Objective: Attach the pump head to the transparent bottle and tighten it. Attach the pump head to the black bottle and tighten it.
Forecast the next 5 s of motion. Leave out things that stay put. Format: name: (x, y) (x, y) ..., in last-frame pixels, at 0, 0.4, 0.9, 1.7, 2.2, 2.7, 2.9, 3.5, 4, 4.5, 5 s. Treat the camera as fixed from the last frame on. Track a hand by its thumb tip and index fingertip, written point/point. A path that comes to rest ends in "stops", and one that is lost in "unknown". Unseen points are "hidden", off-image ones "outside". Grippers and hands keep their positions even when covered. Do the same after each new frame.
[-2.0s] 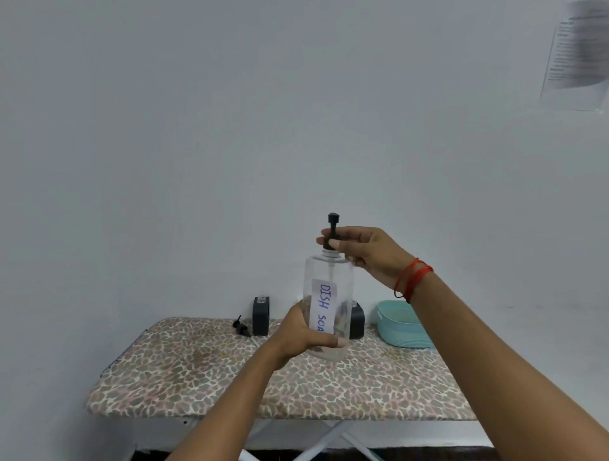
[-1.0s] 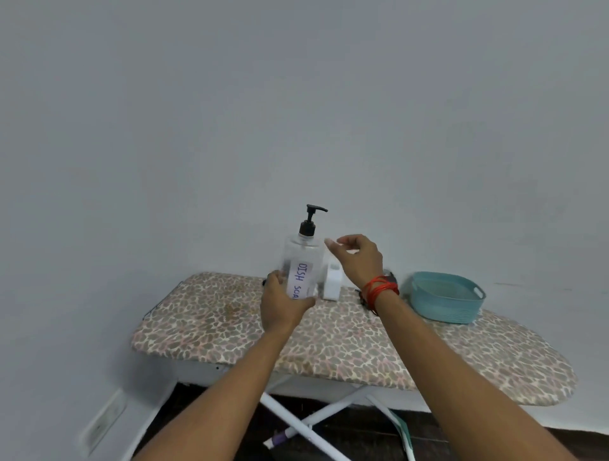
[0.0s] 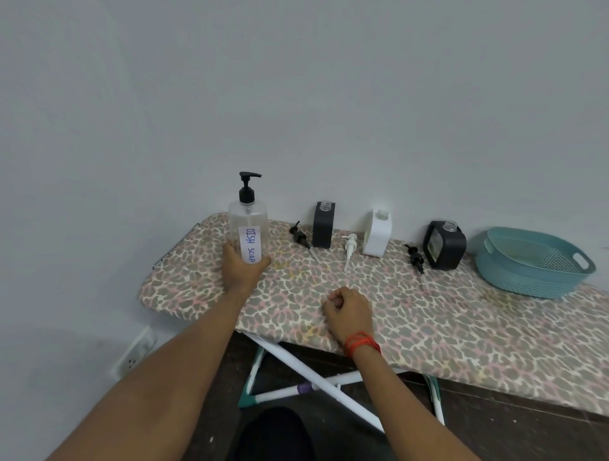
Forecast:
black square bottle: (324, 225) (324, 225) (324, 225) (324, 227) (304, 267) (308, 268) (309, 269) (307, 267) (337, 237) (381, 196) (430, 159)
black pump head: (301, 237) (301, 237) (301, 237) (301, 237) (301, 237) (301, 237) (297, 231) (325, 211) (366, 128) (407, 117) (458, 59)
left hand: (271, 258)/(239, 247) (262, 272)/(231, 264) (312, 286)/(307, 274) (319, 282)/(298, 260) (327, 283)/(281, 241) (325, 282)/(288, 242) (324, 282)/(287, 242) (326, 282)/(288, 244) (362, 259)/(318, 204) (421, 213)/(353, 145) (496, 172)/(414, 92)
right hand: (325, 303)/(329, 302) (326, 303)/(329, 303) (345, 280)/(347, 280) (316, 212)/(328, 216) (303, 265)/(305, 258) (308, 233)/(315, 232) (292, 240)/(302, 242) (317, 216)/(322, 210) (357, 139)/(367, 120) (395, 132)/(409, 107) (447, 77)/(474, 74)

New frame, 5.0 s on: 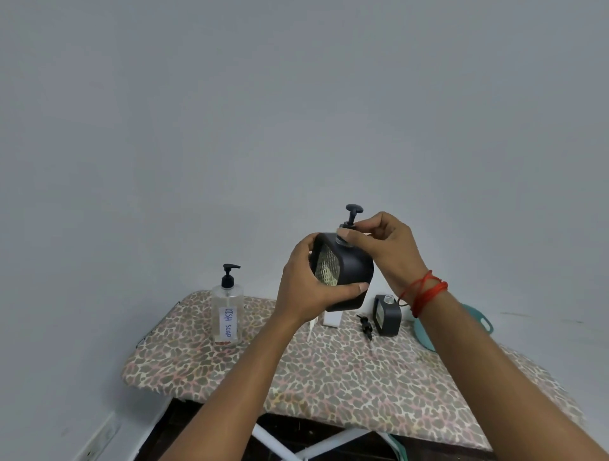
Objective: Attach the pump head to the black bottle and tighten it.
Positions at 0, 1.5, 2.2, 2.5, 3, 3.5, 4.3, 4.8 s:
black square bottle: (343, 270) (355, 269) (348, 277) (352, 280) (344, 286) (329, 292) (288, 294) (287, 297)
black pump head: (351, 220) (360, 216) (364, 229) (365, 237) (357, 245) (338, 254) (295, 274) (290, 276)
left hand: (365, 285)/(330, 236) (379, 279)/(343, 234) (379, 292)/(342, 249) (379, 297)/(333, 246) (367, 302)/(328, 255) (357, 309)/(321, 264) (294, 346)/(273, 327) (295, 347)/(273, 327)
right hand: (341, 235)/(356, 231) (343, 230)/(352, 220) (341, 236)/(351, 236) (351, 227)/(369, 225) (345, 234)/(360, 233) (323, 274)/(332, 273) (285, 283)/(293, 284) (291, 280)/(307, 276)

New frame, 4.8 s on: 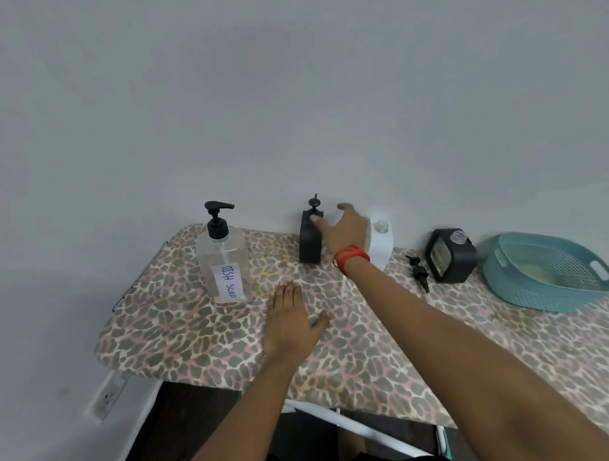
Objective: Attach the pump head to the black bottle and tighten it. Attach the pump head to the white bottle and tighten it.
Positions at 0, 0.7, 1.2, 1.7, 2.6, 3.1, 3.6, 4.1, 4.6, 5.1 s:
white square bottle: (381, 242) (371, 255) (329, 304) (333, 306) (324, 300) (325, 295) (344, 291) (358, 282) (367, 286) (376, 287)
white pump head: (346, 262) (346, 262) (346, 262) (345, 261) (367, 221) (353, 232) (357, 248) (372, 233) (391, 233) (409, 233)
left hand: (325, 308)/(293, 279) (327, 311)/(295, 281) (361, 340)/(311, 279) (354, 339)/(305, 284) (324, 335)/(315, 295) (347, 318)/(323, 297) (346, 312)/(338, 278) (356, 308)/(352, 266) (371, 316)/(365, 271) (384, 322)/(375, 271)
right hand: (316, 216)/(340, 208) (366, 245)/(374, 246) (323, 295)/(333, 308) (344, 250)/(353, 264) (362, 228)/(364, 226) (352, 245)/(350, 235) (358, 267)/(349, 255) (393, 261)/(383, 223) (390, 280)/(396, 209) (399, 280)/(396, 218)

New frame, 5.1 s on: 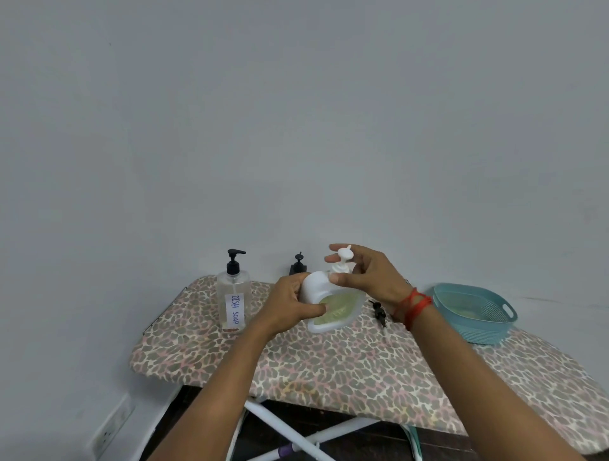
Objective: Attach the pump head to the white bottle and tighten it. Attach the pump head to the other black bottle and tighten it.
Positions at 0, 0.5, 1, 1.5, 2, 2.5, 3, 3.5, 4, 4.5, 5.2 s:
white square bottle: (332, 302) (335, 305) (336, 303) (335, 304) (331, 307) (349, 293) (341, 289) (334, 281) (339, 283) stops
white pump head: (343, 261) (342, 266) (348, 265) (338, 263) (331, 268) (356, 266) (345, 276) (338, 268) stops
black square bottle: (400, 294) (400, 294) (400, 294) (400, 294) (400, 294) (400, 294) (400, 294) (400, 294) (400, 294) (400, 296) (364, 303)
left hand: (328, 307)/(325, 282) (327, 310)/(325, 285) (335, 309)/(331, 287) (332, 308)/(328, 286) (322, 314)/(321, 288) (311, 317)/(294, 299) (313, 334)/(296, 317) (313, 333)/(295, 316) (313, 335)/(295, 318) (344, 348)/(329, 327) (367, 343)/(333, 299)
right hand: (329, 277)/(332, 250) (334, 276)/(332, 253) (325, 273)/(332, 260) (335, 273)/(332, 262) (353, 299)/(344, 277) (355, 299)/(364, 286) (337, 297)/(352, 294) (324, 285)/(344, 285) (369, 281)/(379, 280) (401, 300)/(406, 305) (367, 311)/(370, 308)

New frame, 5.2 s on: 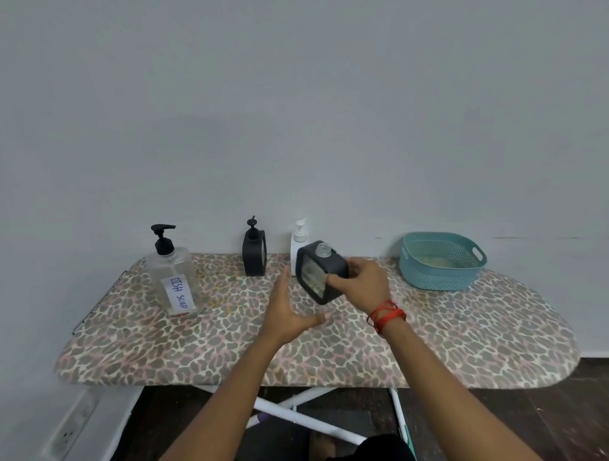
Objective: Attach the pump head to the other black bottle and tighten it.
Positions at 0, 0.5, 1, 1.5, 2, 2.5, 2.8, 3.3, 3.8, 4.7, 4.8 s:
black square bottle: (322, 272) (284, 281) (287, 282) (284, 284) (274, 310) (261, 317) (256, 314) (264, 309) (273, 311) (297, 317) (292, 320)
black pump head: (343, 270) (343, 270) (345, 266) (331, 245) (302, 200) (278, 234) (277, 232) (275, 223) (282, 231) (309, 236) (301, 236)
left hand: (330, 314)/(291, 267) (310, 299)/(277, 262) (306, 304)/(275, 275) (309, 303)/(277, 266) (309, 319)/(274, 267) (306, 310)/(269, 256) (308, 303)/(268, 250) (312, 295)/(272, 244) (310, 305)/(280, 248) (329, 312)/(301, 253) (326, 316)/(298, 250)
right hand: (327, 279)/(332, 274) (296, 285)/(301, 279) (340, 272)/(349, 276) (325, 248)/(327, 243) (297, 211)/(300, 195) (273, 251)/(275, 230) (258, 255)/(280, 237) (282, 249)/(283, 224) (288, 255)/(286, 226) (272, 253)/(292, 223) (283, 257)/(285, 229)

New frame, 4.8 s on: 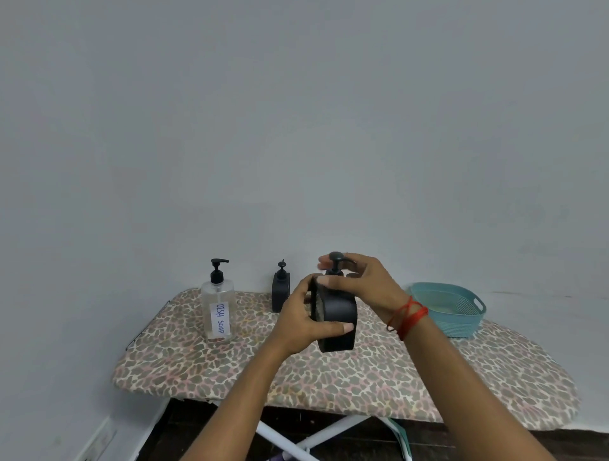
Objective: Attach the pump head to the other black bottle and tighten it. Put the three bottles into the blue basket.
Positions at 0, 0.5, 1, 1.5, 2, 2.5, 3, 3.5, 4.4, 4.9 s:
black square bottle: (334, 312) (334, 310) (331, 321) (335, 319) (341, 317) (380, 289) (425, 271) (435, 285) (426, 296) (425, 295)
black pump head: (335, 265) (335, 268) (333, 282) (337, 284) (343, 283) (391, 259) (435, 251) (443, 264) (432, 282) (429, 282)
left hand: (351, 325)/(330, 278) (353, 323)/(325, 279) (348, 336)/(329, 290) (356, 335)/(330, 291) (363, 331)/(337, 291) (396, 334)/(365, 302) (406, 347)/(383, 325) (406, 347)/(384, 324) (405, 348)/(384, 327) (337, 348)/(320, 327)
right hand: (323, 279)/(323, 261) (319, 283)/(328, 272) (338, 278)/(330, 257) (322, 274)/(346, 269) (331, 307)/(345, 307) (374, 279)/(383, 276) (423, 264)/(429, 264) (432, 274)/(440, 276) (422, 286)/(438, 287) (372, 281)/(380, 279)

